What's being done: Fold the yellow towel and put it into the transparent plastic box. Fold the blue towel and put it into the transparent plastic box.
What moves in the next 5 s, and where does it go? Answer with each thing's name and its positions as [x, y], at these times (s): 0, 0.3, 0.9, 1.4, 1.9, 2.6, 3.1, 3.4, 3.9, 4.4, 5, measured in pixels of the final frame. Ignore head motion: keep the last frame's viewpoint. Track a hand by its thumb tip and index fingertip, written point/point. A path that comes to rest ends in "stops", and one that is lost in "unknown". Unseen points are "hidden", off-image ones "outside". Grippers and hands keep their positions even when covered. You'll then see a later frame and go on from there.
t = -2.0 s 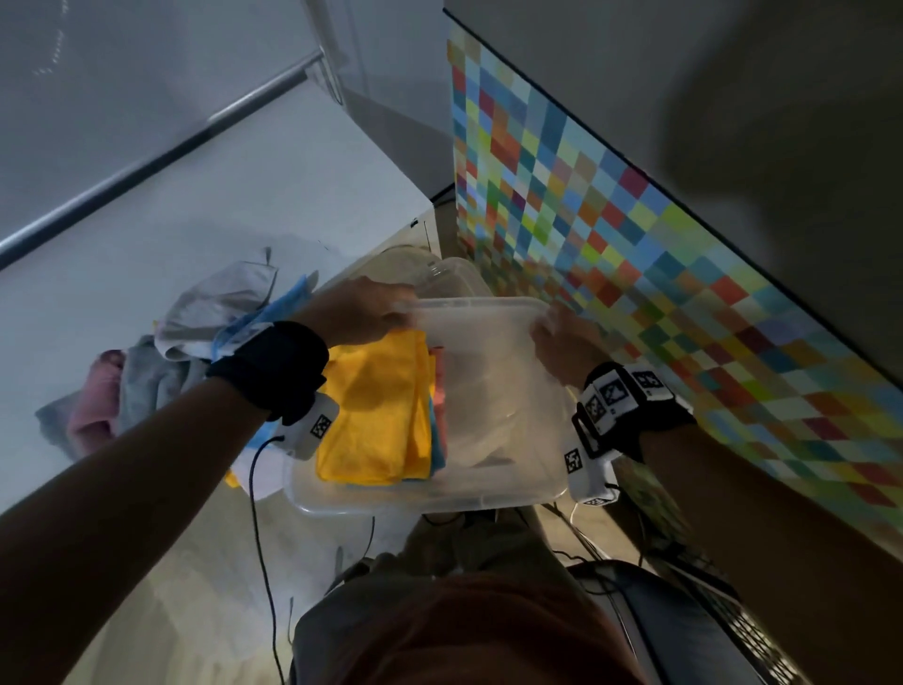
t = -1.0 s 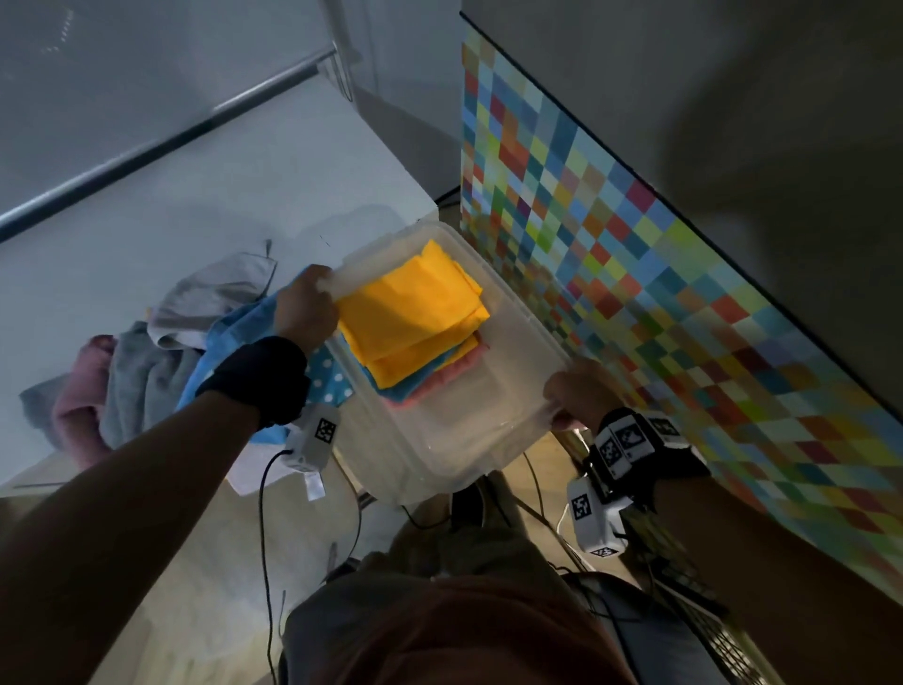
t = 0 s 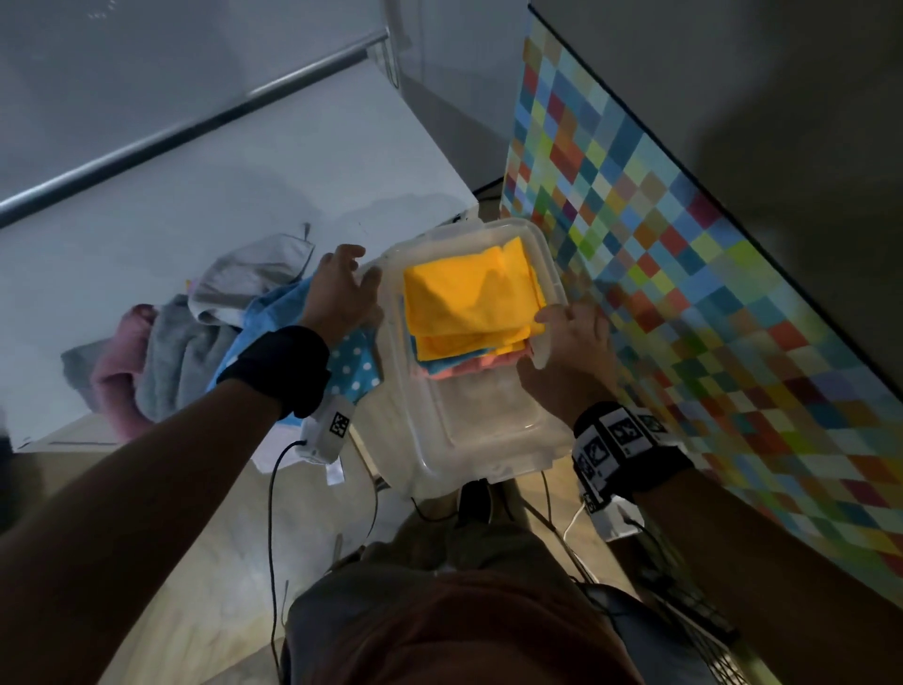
transparent plastic box: [477, 353] [493, 337] stops
blue towel: [268, 322] [268, 322] [186, 393] [200, 359] [73, 416] outside outside [69, 557] [72, 498] outside outside
blue polka dot towel: [353, 367] [353, 367] [353, 367] [353, 367] [353, 367] [353, 367] [353, 367] [274, 525] [214, 481] [123, 386] [7, 424]
left hand: [376, 267]/[360, 252] [345, 306]/[341, 295] [207, 415]/[207, 396] [240, 397]/[223, 367] [70, 428]/[66, 441] outside outside/[24, 523] [221, 526]/[209, 494] [179, 469]/[157, 477] [101, 408]/[124, 353] outside
right hand: [526, 363]/[538, 325] [460, 373]/[465, 342] [278, 396]/[284, 369] [284, 368]/[236, 332] [214, 400]/[211, 387] [69, 390]/[59, 391] [158, 427]/[134, 427] [202, 427]/[193, 412] [179, 407]/[202, 396] [96, 408]/[113, 409] [158, 364]/[153, 367]

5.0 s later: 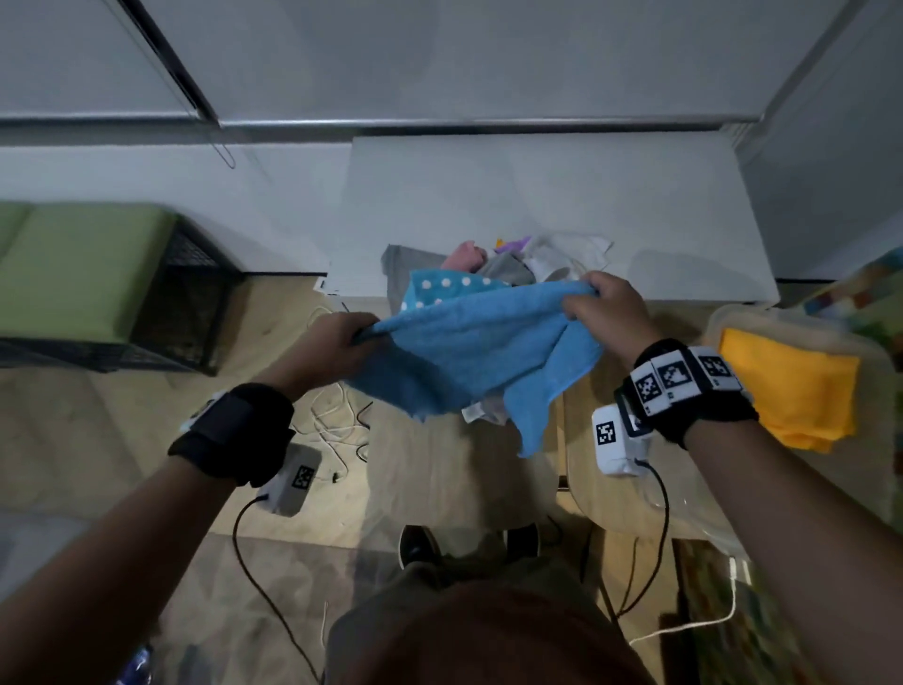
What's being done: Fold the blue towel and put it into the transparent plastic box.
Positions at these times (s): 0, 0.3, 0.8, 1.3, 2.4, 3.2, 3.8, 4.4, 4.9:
blue towel: [477, 350] [460, 324] [456, 337] [457, 337] [476, 403] [416, 392] [445, 335] [388, 394] [501, 450]
left hand: [385, 336]/[376, 342] [357, 279]/[347, 291] [335, 291]/[325, 289] [309, 281]/[314, 278] [483, 304]/[481, 295] [392, 314]/[417, 315] [349, 278]/[352, 273] [356, 267]/[375, 267] [516, 380]/[525, 380]
right hand: [568, 305]/[573, 306] [563, 310]/[568, 288] [585, 324]/[597, 314] [613, 315]/[591, 282] [484, 315]/[492, 291] [461, 374]/[478, 290] [477, 305]/[517, 298] [430, 416]/[479, 428] [561, 471]/[584, 476]

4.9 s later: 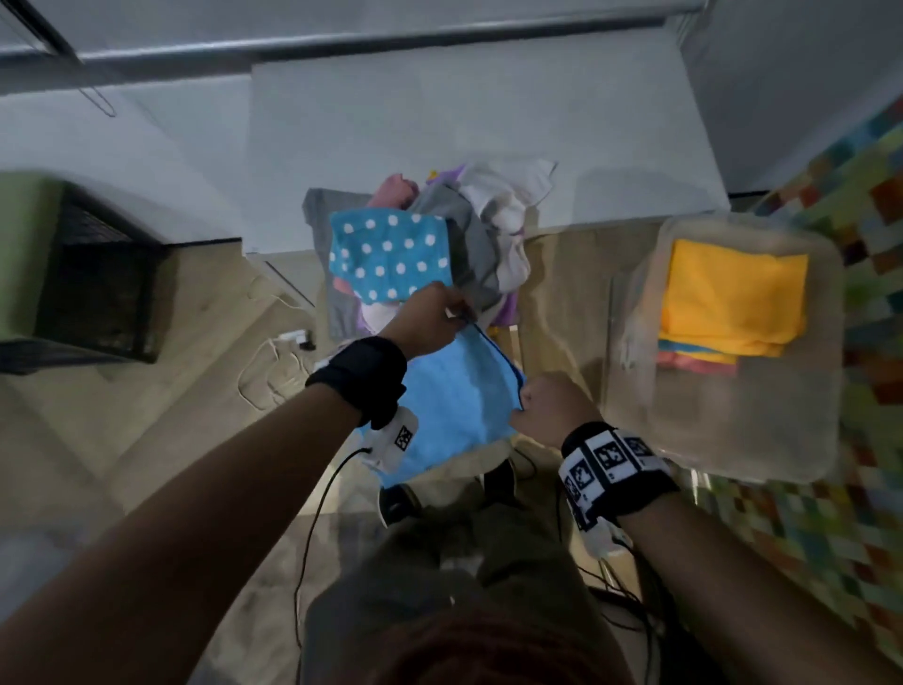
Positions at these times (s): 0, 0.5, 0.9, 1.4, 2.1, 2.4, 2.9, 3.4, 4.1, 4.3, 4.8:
blue towel: [451, 400] [449, 403] [430, 405] [438, 403] [448, 415] [435, 408] [426, 395] [427, 403] [423, 397] [417, 400] [410, 396]
left hand: [460, 323]/[470, 322] [441, 338]/[454, 338] [413, 367]/[417, 363] [425, 376]/[415, 352] [425, 385]/[428, 364] [397, 383]/[404, 368] [370, 396]/[385, 382] [410, 387]/[379, 367] [390, 364]/[403, 346] [402, 368]/[363, 357] [418, 386]/[394, 386]
right hand: [516, 413]/[539, 415] [522, 420]/[521, 407] [466, 460]/[454, 414] [460, 424]/[495, 401] [487, 416]/[494, 400] [482, 402]/[484, 387] [472, 429]/[463, 405] [460, 405]/[461, 372] [449, 420]/[463, 399] [435, 426]/[455, 407] [416, 406]/[423, 394]

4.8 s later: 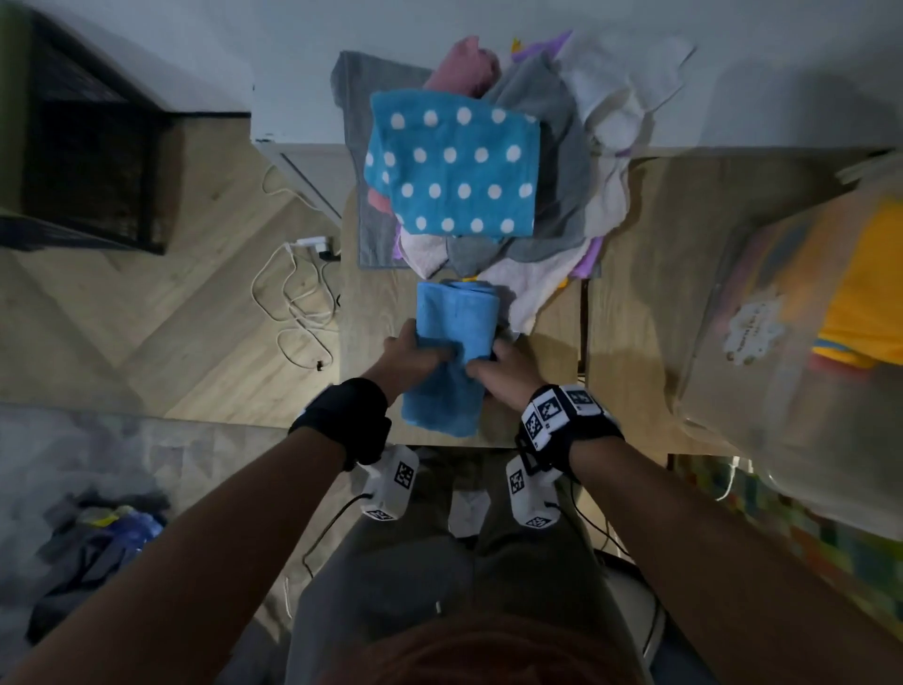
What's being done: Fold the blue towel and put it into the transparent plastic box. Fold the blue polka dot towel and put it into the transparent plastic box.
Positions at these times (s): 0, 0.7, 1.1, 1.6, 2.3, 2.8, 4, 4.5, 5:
blue towel: [451, 353] [582, 328] [898, 401] outside [799, 398] [790, 385] hidden [809, 394] [809, 394]
blue polka dot towel: [453, 164] [453, 164] [453, 164] [453, 164] [453, 164] [453, 164] [453, 164] [472, 173] [427, 172]
left hand: [463, 345]/[430, 334] [646, 297]/[672, 255] outside [894, 412]/outside [761, 377]/[759, 362] [737, 397]/[747, 378] [679, 272]/[692, 272] [443, 212]/[432, 108] [496, 274]/[461, 168]
right hand: [460, 369]/[466, 351] [705, 313]/[719, 273] outside outside [859, 409]/outside [821, 417]/[868, 372] [789, 362]/[783, 349] [520, 222]/[550, 150] [459, 231]/[460, 189]

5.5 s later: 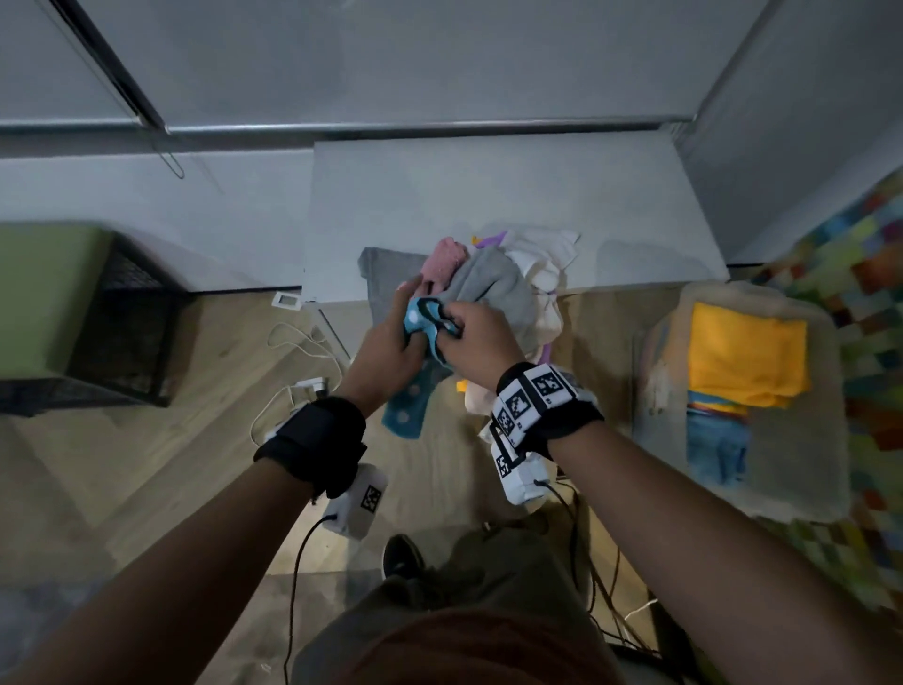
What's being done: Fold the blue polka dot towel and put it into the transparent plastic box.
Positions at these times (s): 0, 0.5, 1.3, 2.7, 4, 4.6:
blue polka dot towel: [419, 353] [431, 371] [460, 356] [472, 309] [480, 342] [481, 354]
left hand: [418, 333]/[429, 282] [431, 325]/[437, 309] [480, 311]/[473, 320] [366, 276]/[371, 292] [438, 324]/[433, 357] [405, 284]/[401, 303]
right hand: [440, 332]/[433, 326] [455, 315]/[478, 333] [481, 369]/[468, 316] [571, 260]/[561, 274] [538, 280]/[502, 285] [528, 269]/[493, 318]

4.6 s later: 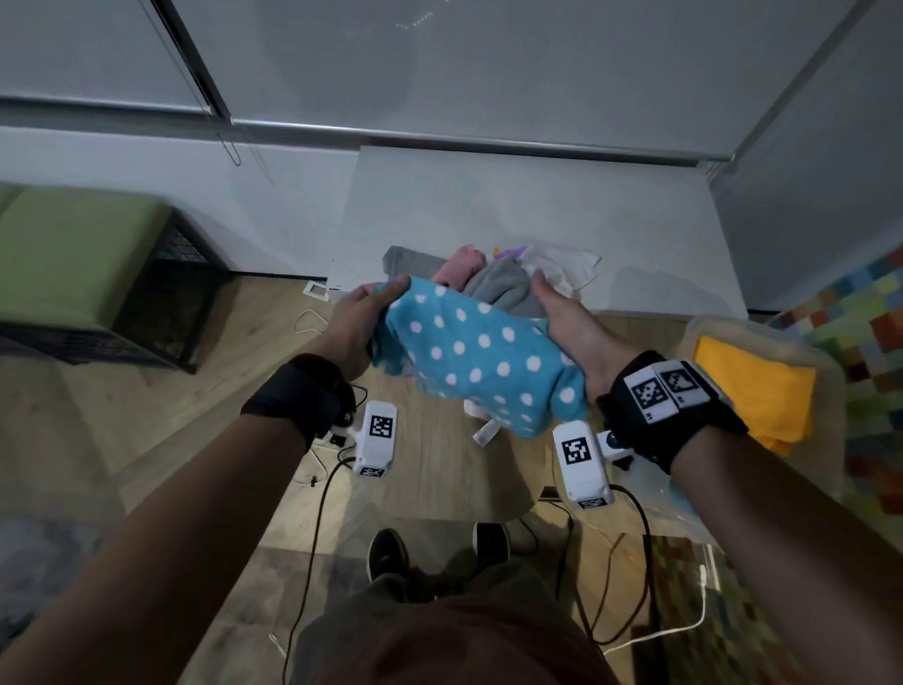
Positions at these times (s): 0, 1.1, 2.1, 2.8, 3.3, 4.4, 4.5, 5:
blue polka dot towel: [477, 353] [479, 366] [463, 360] [461, 350] [459, 396] [460, 436] stops
left hand: [412, 276]/[409, 296] [376, 294]/[438, 354] [375, 316]/[379, 311] [363, 334]/[361, 307] [368, 360]/[357, 372] [403, 416]/[391, 419] [400, 420]/[385, 419] [409, 424]/[398, 417]
right hand: [524, 275]/[489, 318] [521, 294]/[488, 304] [549, 330]/[575, 325] [551, 348]/[555, 321] [552, 396]/[553, 397] [532, 439]/[535, 433] [536, 444]/[548, 429] [480, 451]/[485, 433]

